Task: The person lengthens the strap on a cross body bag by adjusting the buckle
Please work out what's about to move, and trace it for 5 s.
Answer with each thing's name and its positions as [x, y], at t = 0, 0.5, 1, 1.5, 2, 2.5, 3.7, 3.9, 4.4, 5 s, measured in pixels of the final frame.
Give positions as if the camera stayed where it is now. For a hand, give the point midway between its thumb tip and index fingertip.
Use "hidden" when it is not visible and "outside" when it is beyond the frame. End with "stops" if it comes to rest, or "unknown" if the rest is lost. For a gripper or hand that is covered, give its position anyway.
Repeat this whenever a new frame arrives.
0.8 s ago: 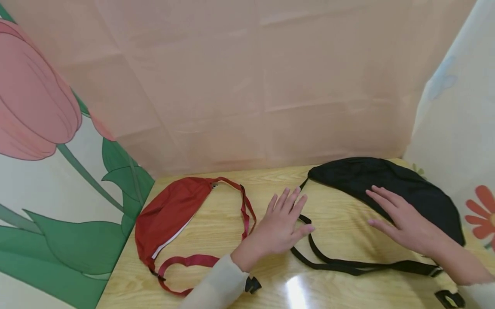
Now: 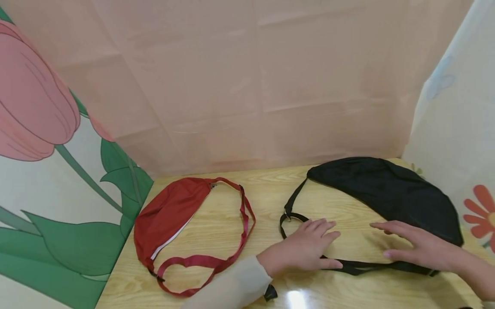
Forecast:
black cross body bag: [394, 192] [394, 192] [394, 194] [390, 193] [385, 192] [379, 190] [360, 184] [359, 184] stops
left hand: [351, 249] [343, 263] [339, 254] [331, 233] [318, 211] [305, 210] [301, 205] [307, 207] [324, 209] [345, 204]
right hand: [386, 238] [387, 257] [390, 263] [397, 257] [397, 248] [387, 228] [381, 201] [377, 199] [372, 199] [366, 202]

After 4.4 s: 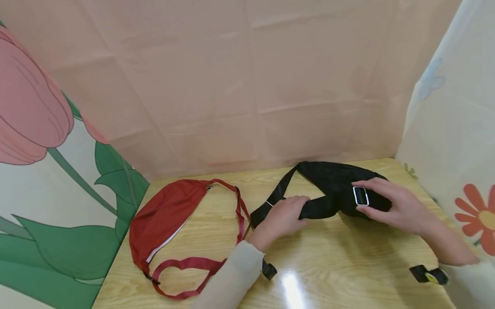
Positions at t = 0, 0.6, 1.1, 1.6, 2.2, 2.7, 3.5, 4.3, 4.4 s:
left hand: [319, 210] [339, 205] [341, 204] [334, 197] [334, 198] [336, 199] [332, 200] stops
right hand: [364, 200] [359, 202] [353, 202] [350, 200] stops

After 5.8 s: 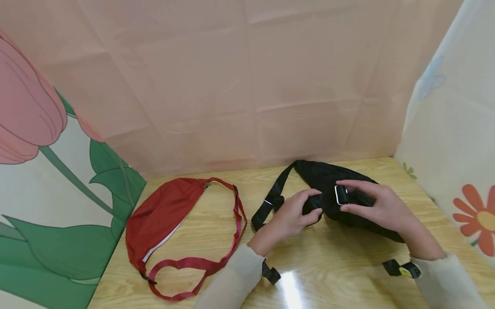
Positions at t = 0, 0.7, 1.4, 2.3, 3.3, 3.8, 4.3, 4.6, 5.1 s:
right hand: [350, 197] [349, 198] [349, 200] [345, 206] [345, 202] [342, 199] [341, 200] [343, 198] [346, 196]

